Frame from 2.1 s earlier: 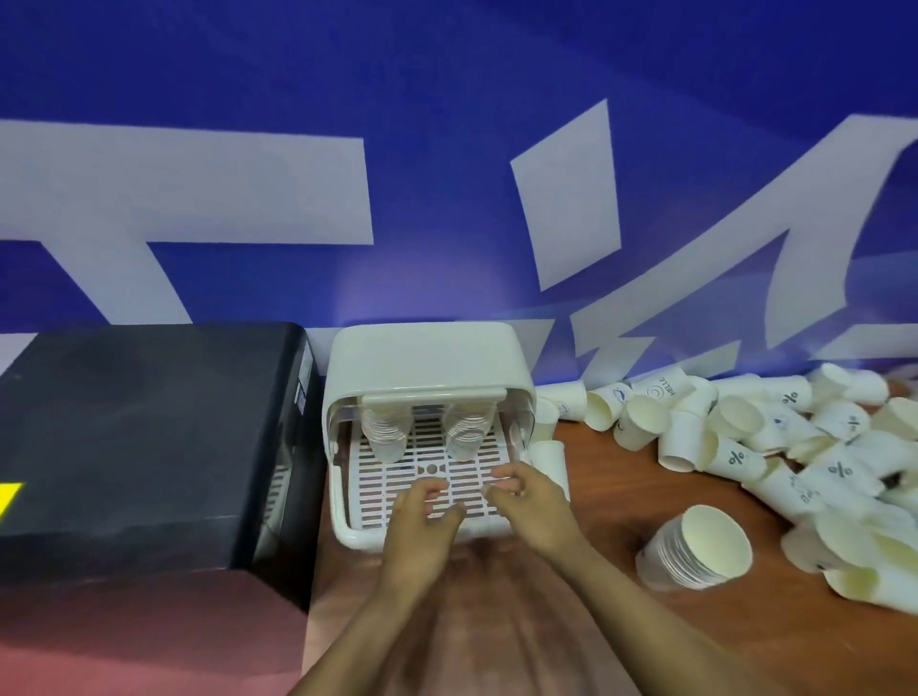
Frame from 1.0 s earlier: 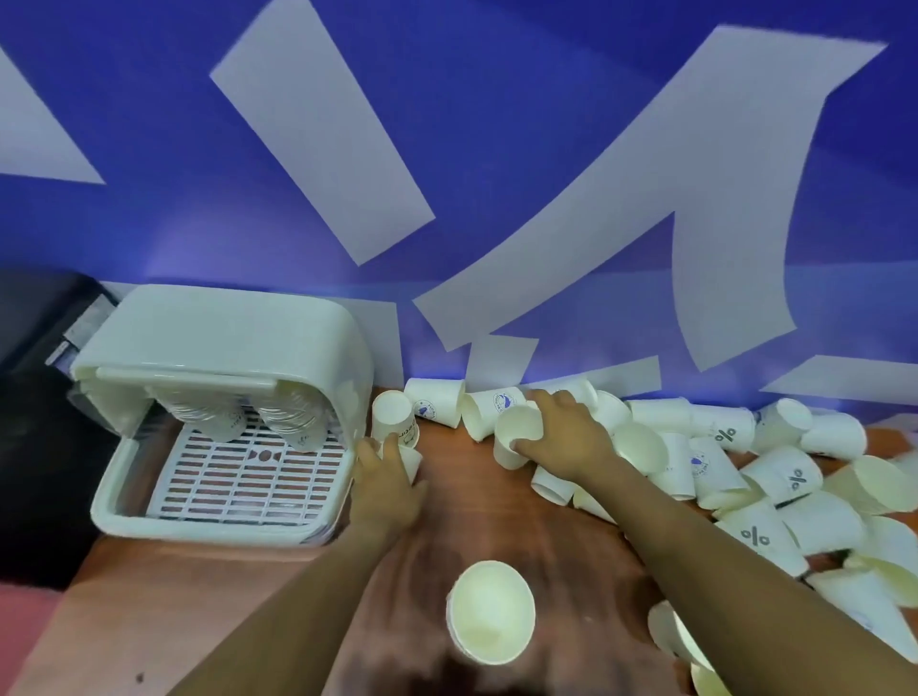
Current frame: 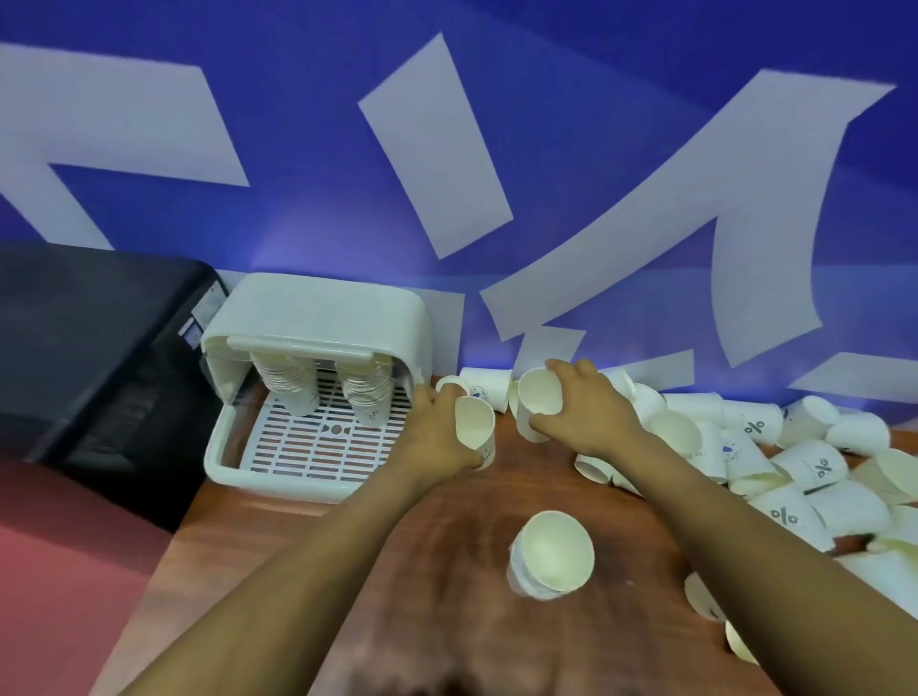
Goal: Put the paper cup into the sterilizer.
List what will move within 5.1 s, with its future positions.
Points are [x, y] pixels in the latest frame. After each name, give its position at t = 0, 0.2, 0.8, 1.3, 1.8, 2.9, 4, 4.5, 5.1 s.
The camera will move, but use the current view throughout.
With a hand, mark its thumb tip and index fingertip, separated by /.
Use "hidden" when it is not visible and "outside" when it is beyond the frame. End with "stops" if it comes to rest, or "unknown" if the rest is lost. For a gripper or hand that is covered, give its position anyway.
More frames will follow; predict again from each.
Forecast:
white paper cup: [475, 428] [422, 427] [233, 427] [253, 431] [263, 441] [247, 445] stops
white paper cup: [538, 402] [491, 408] [326, 433] [306, 437] [304, 446] stops
white paper cup with blue logo: [485, 387] [485, 387] [485, 387] [485, 387] [485, 387] [485, 387] [512, 407] [538, 365] [383, 394]
white paper cup with blue logo: [537, 399] [537, 399] [537, 399] [537, 399] [537, 399] [537, 399] [533, 414] [586, 363] [474, 394]
left hand: [483, 459]/[465, 395] [440, 458]/[417, 398] [240, 452]/[246, 383] [256, 455]/[263, 397] [273, 467]/[274, 405] [503, 406]/[511, 368] [500, 410]/[512, 376] [544, 391]/[529, 332] [395, 426]/[383, 350]
right hand: [529, 414]/[546, 355] [477, 421]/[500, 367] [298, 449]/[339, 402] [280, 452]/[319, 398] [275, 463]/[317, 408] [568, 403]/[566, 381] [543, 416]/[525, 381] [582, 387]/[589, 320] [459, 424]/[486, 353]

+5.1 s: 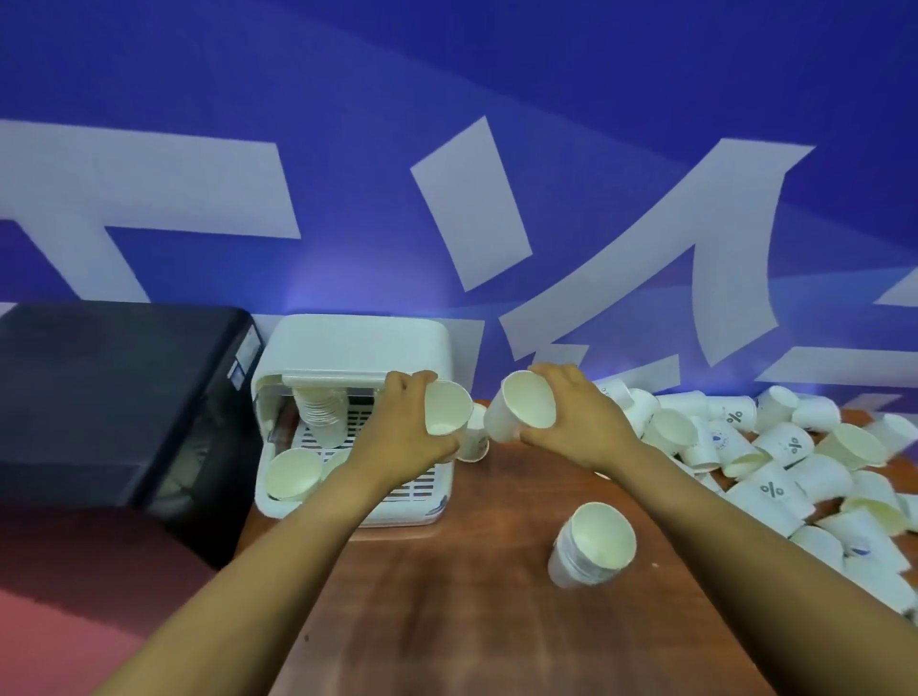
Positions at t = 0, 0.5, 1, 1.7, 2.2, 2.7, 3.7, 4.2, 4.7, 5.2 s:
white paper cup with blue logo: [446, 410] [270, 436] [271, 447] [302, 461] [307, 472] [303, 472] [294, 472] stops
white paper cup with blue logo: [519, 405] [401, 452] [347, 452] [344, 463] [348, 474] stops
white paper cup: [472, 435] [472, 435] [472, 435] [472, 435] [472, 435] [472, 435] [472, 435] [463, 421] [502, 433] [539, 422]
white paper cup: [610, 450] [610, 450] [610, 450] [610, 450] [610, 450] [610, 450] [610, 450] [615, 450] [607, 443] [617, 419]
left hand: [460, 438]/[438, 373] [275, 465]/[271, 391] [272, 473]/[272, 405] [301, 482]/[301, 422] [303, 507]/[305, 431] [339, 456]/[348, 425] [520, 440]/[527, 419] [496, 431]/[492, 417] [503, 432]/[500, 407] [552, 443]/[527, 385]
right hand: [514, 430]/[527, 368] [393, 472]/[404, 402] [344, 474]/[355, 409] [337, 483]/[351, 425] [332, 505]/[361, 438] [369, 487]/[380, 463] [635, 442]/[628, 416] [632, 444]/[597, 417] [623, 446]/[595, 417] [616, 437]/[606, 388]

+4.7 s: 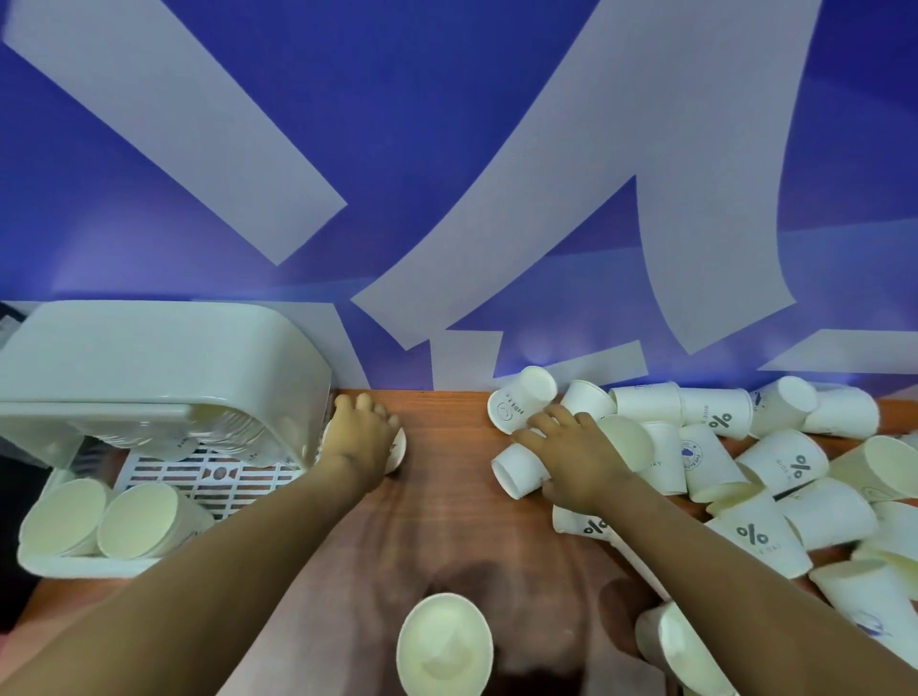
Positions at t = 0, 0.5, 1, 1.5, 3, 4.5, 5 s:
white paper cup: [387, 448] [379, 470] [209, 533] outside [53, 516] [53, 524] [53, 524]
white paper cup: [519, 469] [504, 457] [426, 491] [154, 541] [136, 510] stops
left hand: [384, 448]/[389, 411] [393, 502]/[372, 408] [222, 574]/[212, 457] outside [51, 565]/[53, 466] outside outside
right hand: [541, 474]/[511, 429] [498, 490]/[499, 408] [403, 524]/[435, 432] [94, 596]/[159, 471] [76, 551]/[129, 453] outside outside

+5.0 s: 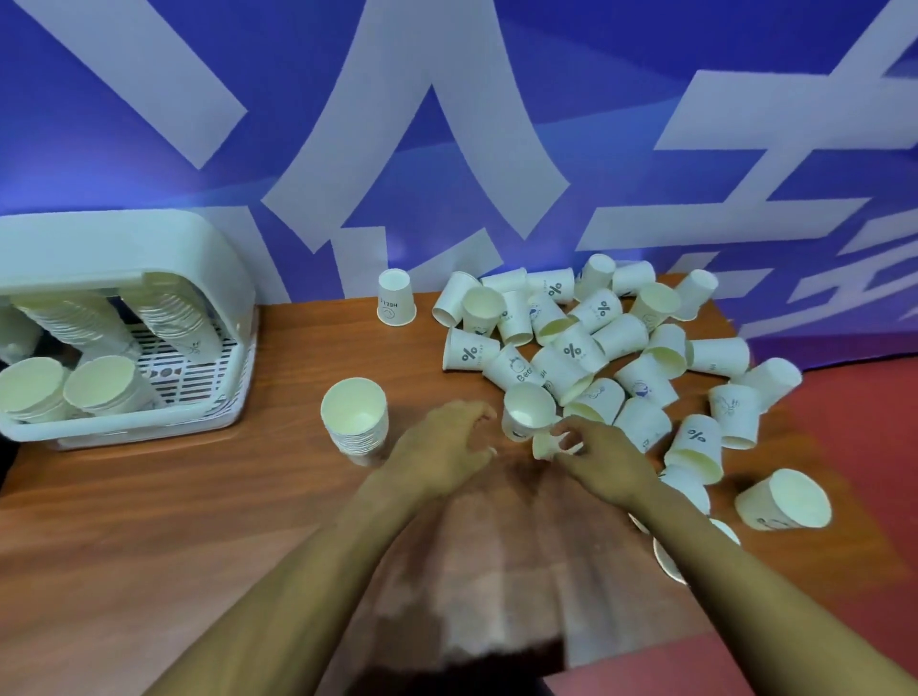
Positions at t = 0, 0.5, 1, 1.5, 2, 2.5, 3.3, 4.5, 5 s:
white paper cup: [528, 410] [530, 409] [517, 409] [455, 400] [313, 330] [120, 357] outside [44, 384] [27, 388]
white paper cup with Hi print: [552, 445] [552, 443] [549, 448] [533, 410] [447, 348] [233, 348] [75, 354] [95, 383] [103, 384]
left hand: [496, 447]/[498, 412] [548, 430]/[527, 376] [540, 423]/[511, 375] [464, 416]/[446, 351] [317, 349]/[293, 277] [113, 376]/[83, 304] outside [28, 404]/[13, 336] outside/[4, 332]
right hand: [550, 454]/[550, 433] [559, 452]/[555, 407] [558, 454]/[552, 400] [517, 417]/[544, 362] [427, 363]/[452, 285] [201, 370]/[212, 270] [19, 391]/[60, 317] [63, 417]/[110, 337] [76, 445]/[108, 376]

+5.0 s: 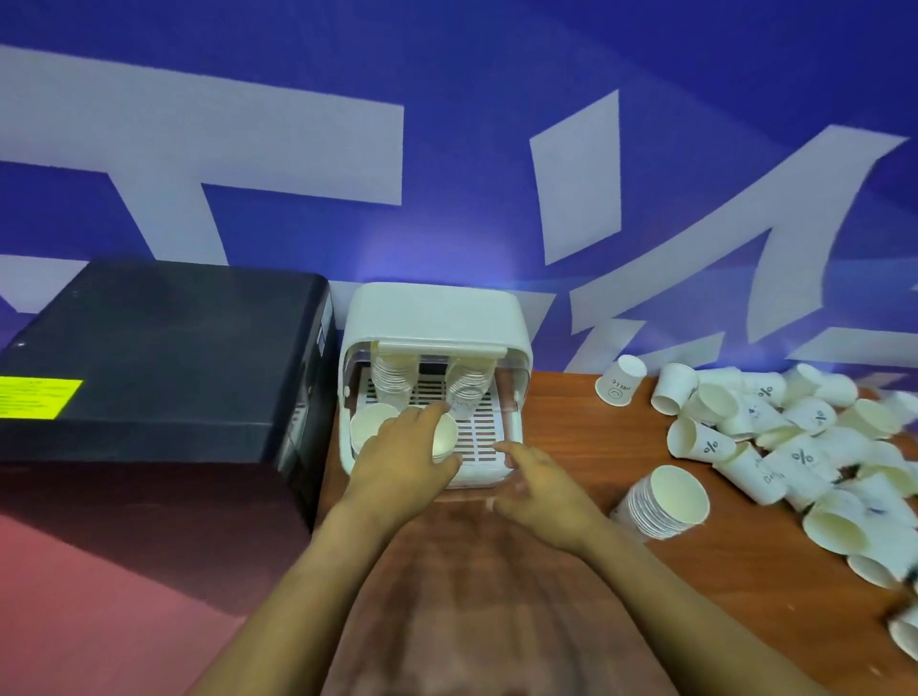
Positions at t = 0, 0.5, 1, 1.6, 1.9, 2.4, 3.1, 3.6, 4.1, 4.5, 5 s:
white paper cup: outside outside outside outside outside outside [848, 585] [753, 537] [632, 472] [502, 420] [380, 408]
white paper cup with Hi print: outside outside outside outside outside outside outside [886, 534] [782, 441] [642, 398] [494, 430]
left hand: [462, 445]/[450, 393] [709, 561]/[686, 516] [814, 591]/[785, 547] outside/[909, 593] outside outside [904, 606]/[831, 544] [798, 564]/[744, 482] [675, 507]/[636, 438] [527, 454]/[498, 388] [386, 437]/[371, 375]
right hand: [485, 500]/[491, 437] [737, 598]/[720, 564] [880, 642]/[880, 629] outside outside outside outside [909, 575]/[899, 512] [788, 488]/[804, 411] [619, 426]/[650, 372] [483, 465]/[511, 382]

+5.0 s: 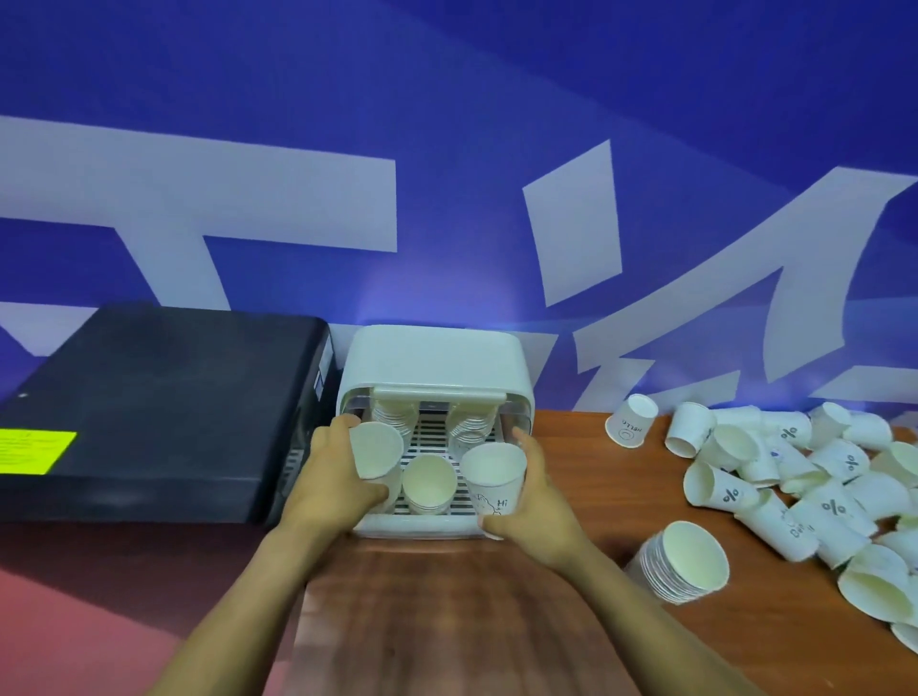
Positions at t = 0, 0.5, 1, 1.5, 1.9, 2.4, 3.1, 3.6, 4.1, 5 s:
white paper cup: [376, 458] [370, 446] [384, 468] [384, 475] [365, 472] stops
white paper cup with Hi print: [493, 482] [446, 452] [438, 472] [428, 482] stops
paper cup with percent sign: [720, 488] [720, 488] [720, 488] [720, 488] [720, 488] [720, 488] [720, 488] [730, 490] [728, 490] [792, 476]
paper cup with deer print: [779, 525] [779, 525] [779, 525] [779, 525] [779, 525] [779, 525] [779, 525] [770, 521] [767, 523] [823, 482]
left hand: [380, 491]/[366, 424] [380, 476]/[356, 409] [387, 488]/[368, 431] [390, 503]/[373, 430] [464, 463]/[464, 431] [629, 488]/[627, 464] [805, 542]/[778, 494] [727, 506]/[705, 453] [723, 503]/[701, 466] [827, 500]/[792, 417]
right hand: [481, 522]/[511, 430] [421, 491]/[455, 420] [423, 494]/[449, 434] [424, 519]/[453, 454] [498, 497]/[497, 460] [670, 485]/[666, 465] [835, 523]/[817, 502] [774, 510]/[762, 469] [768, 512]/[757, 466] [838, 502]/[840, 437]

